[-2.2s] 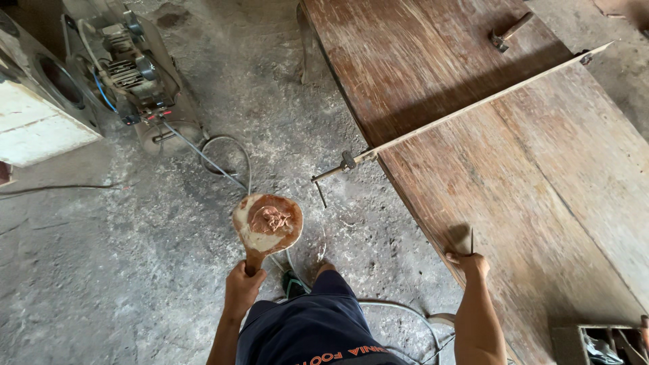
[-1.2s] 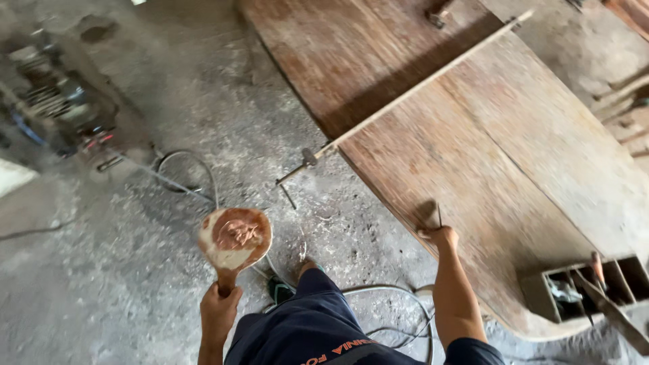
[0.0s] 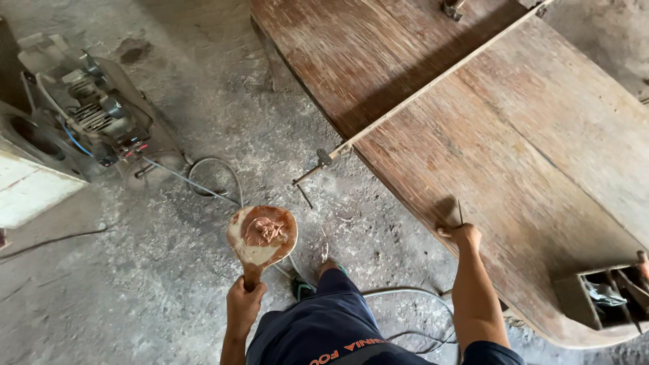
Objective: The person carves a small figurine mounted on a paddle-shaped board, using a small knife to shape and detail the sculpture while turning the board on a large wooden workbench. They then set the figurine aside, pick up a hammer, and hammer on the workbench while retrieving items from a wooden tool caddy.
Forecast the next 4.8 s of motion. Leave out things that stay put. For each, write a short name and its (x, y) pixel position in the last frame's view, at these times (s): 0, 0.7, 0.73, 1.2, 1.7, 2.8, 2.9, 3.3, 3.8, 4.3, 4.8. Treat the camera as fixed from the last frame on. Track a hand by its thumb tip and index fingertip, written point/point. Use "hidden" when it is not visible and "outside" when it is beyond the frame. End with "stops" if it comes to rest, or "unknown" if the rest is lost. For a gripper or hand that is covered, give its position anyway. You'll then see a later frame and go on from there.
paddle board with pink lump: (262, 238) (256, 241) (256, 241) (256, 239) (257, 239) (257, 239) (257, 239) (262, 236) (293, 219) (361, 186) (407, 167)
small black-handled knife: (460, 217) (462, 217) (463, 218) (463, 219) (462, 218) (463, 219) (463, 218) (465, 220) (458, 224) (452, 228) (457, 247)
left hand: (263, 283)/(258, 288) (258, 288)/(251, 296) (258, 288)/(251, 296) (258, 287)/(251, 294) (259, 287)/(252, 292) (259, 286)/(253, 291) (259, 287)/(252, 292) (262, 284)/(254, 289) (282, 263)/(270, 267) (341, 221)/(331, 221) (387, 193)/(376, 190)
right hand: (432, 230)/(457, 232) (434, 229)/(455, 234) (434, 229)/(455, 234) (436, 233)/(458, 235) (436, 233)/(459, 235) (436, 234)/(461, 236) (436, 233)/(460, 235) (437, 233)/(456, 235) (436, 233)/(454, 237) (434, 236)/(451, 241) (456, 264)/(460, 266)

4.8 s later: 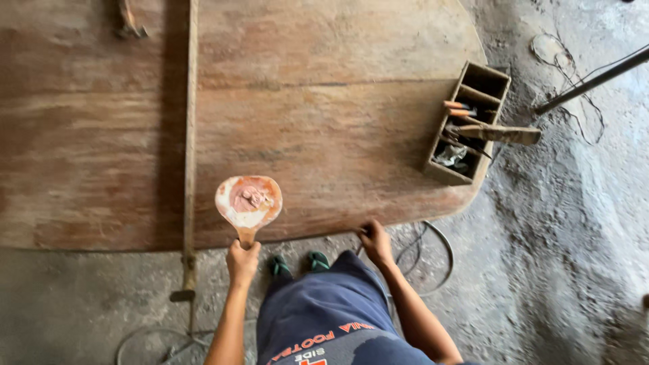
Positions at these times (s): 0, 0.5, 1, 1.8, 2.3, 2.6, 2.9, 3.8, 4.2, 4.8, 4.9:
paddle board with pink lump: (248, 204) (247, 206) (254, 207) (242, 205) (240, 225) (240, 225) (240, 224) (242, 208) (244, 184) (256, 163) (256, 163)
small black-handled knife: (345, 214) (363, 221) (377, 240) (392, 186) (383, 186) (382, 187) (382, 187) (383, 189) (378, 215) (381, 205) (372, 206)
left hand: (258, 241)/(249, 247) (253, 238)/(244, 244) (263, 241)/(251, 248) (252, 233)/(235, 238) (270, 249)/(252, 257) (272, 250)/(253, 258) (270, 250)/(251, 260) (255, 242)/(242, 245) (249, 221)/(236, 219) (253, 197)/(241, 199) (255, 197)/(242, 200)
right hand: (357, 229)/(361, 225) (365, 236)/(365, 227) (372, 247)/(379, 246) (388, 191)/(395, 192) (383, 195)/(389, 196) (382, 195)/(389, 196) (382, 195)/(388, 196) (379, 197)/(385, 202) (373, 221)/(381, 224) (377, 210)/(390, 214) (371, 208)/(383, 209)

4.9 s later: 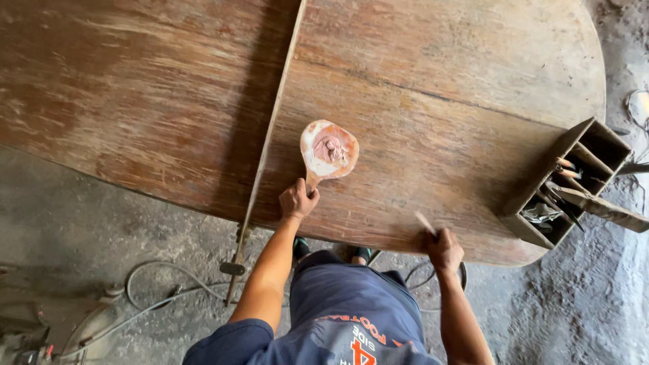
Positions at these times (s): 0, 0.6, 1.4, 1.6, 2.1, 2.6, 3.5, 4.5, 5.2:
paddle board with pink lump: (329, 151) (329, 152) (328, 152) (328, 152) (328, 152) (327, 155) (326, 153) (358, 171) (358, 170)
small black-handled knife: (428, 227) (427, 228) (429, 224) (434, 198) (322, 75) (304, 70) (411, 210) (395, 196) (420, 225)
left hand: (318, 185)/(305, 184) (317, 187)/(305, 186) (318, 185)/(305, 184) (318, 187)/(306, 186) (321, 193)/(309, 191) (321, 197)/(310, 197) (315, 189)/(301, 189) (342, 201)/(328, 194) (340, 200)/(324, 192)
right hand: (427, 230)/(439, 235) (432, 227)/(437, 237) (430, 226)/(437, 236) (425, 209)/(431, 206) (327, 79)/(318, 69) (312, 70)/(304, 65) (416, 222)/(420, 217) (400, 203)/(397, 194) (420, 237)/(425, 230)

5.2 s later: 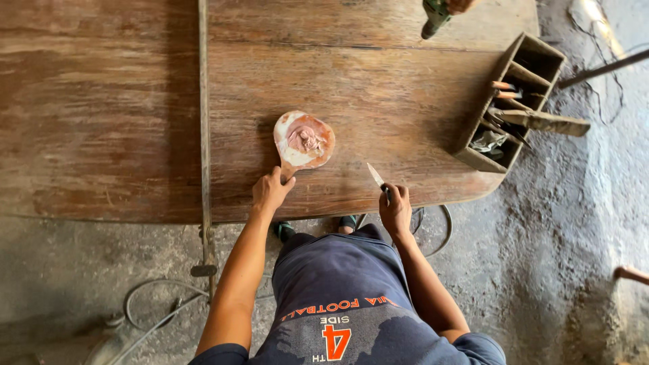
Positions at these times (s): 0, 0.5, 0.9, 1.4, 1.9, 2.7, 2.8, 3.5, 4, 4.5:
paddle board with pink lump: (303, 142) (303, 142) (303, 143) (299, 140) (303, 141) (303, 146) (308, 148) (328, 155) stops
small black-handled knife: (379, 181) (390, 212) (392, 238) (421, 253) (506, 300) (569, 215) (578, 204) (607, 124) (599, 125) (604, 140)
wooden tool caddy: (512, 103) (512, 103) (512, 103) (512, 103) (512, 103) (512, 103) (512, 103) (497, 103) (495, 103) (495, 108)
left hand: (296, 176)/(279, 172) (298, 178)/(281, 174) (298, 180)/(280, 175) (286, 180)/(268, 171) (298, 174)/(269, 159) (318, 188)/(304, 188) (325, 189)/(313, 190) (437, 162)/(422, 164) (449, 154)/(432, 159) (438, 139)/(409, 129)
right hand: (382, 193)/(385, 185) (390, 222)/(396, 213) (390, 247)/(397, 240) (415, 258)/(424, 254) (499, 295)/(505, 289) (558, 227)/(559, 222) (566, 219)/(566, 214) (594, 138)/(591, 133) (588, 138)/(585, 134) (593, 153)/(590, 147)

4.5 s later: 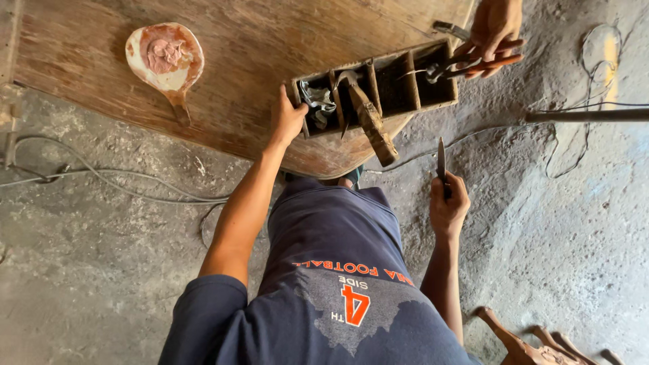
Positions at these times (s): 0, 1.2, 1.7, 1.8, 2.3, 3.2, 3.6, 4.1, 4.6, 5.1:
small black-handled knife: (442, 167) (211, 107) (204, 93) stops
claw hammer with thick wrapped handle: (370, 120) (370, 120) (333, 114) (337, 111) (408, 126) (453, 156) (460, 160) (454, 152) (463, 165) (464, 166)
wooden tool caddy: (373, 89) (345, 87) stops
left hand: (308, 100)/(282, 75) (209, 98)/(214, 102) (239, 101)/(232, 102) (265, 117)/(261, 115) (326, 125)/(318, 132) (322, 96)/(322, 101) (310, 95)/(307, 96) (312, 92)/(316, 80) (327, 90)/(322, 82) (320, 87)/(315, 90)
right hand: (437, 179)/(441, 172) (295, 163)/(293, 144) (339, 153)/(348, 129) (346, 142)/(357, 112) (400, 164)/(417, 138) (441, 190)/(457, 166) (448, 194)/(462, 172) (444, 187)/(459, 164) (450, 195)/(465, 176) (451, 195)/(464, 176)

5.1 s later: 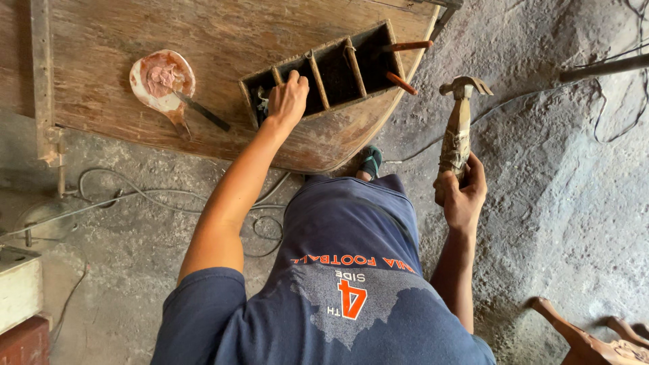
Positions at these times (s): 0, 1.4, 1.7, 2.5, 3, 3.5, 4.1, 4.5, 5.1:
claw hammer with thick wrapped handle: (456, 138) (444, 125) (441, 125) (440, 133) (445, 130) (445, 133) (440, 126) (445, 118) (441, 100)
left hand: (304, 83)/(301, 87) (291, 85)/(294, 72) (279, 81)/(286, 88) (302, 74)/(301, 78) (305, 82)/(308, 83) (312, 96)/(310, 98) (320, 99)/(314, 97) (314, 86)/(314, 83) (292, 76)/(291, 81)
right hand: (448, 172)/(462, 150) (441, 159)/(455, 136) (439, 161)/(453, 139) (439, 164)/(453, 143) (442, 162)/(454, 141) (442, 164)/(454, 144) (437, 155)/(446, 137) (444, 144)/(451, 127) (444, 127)/(449, 111)

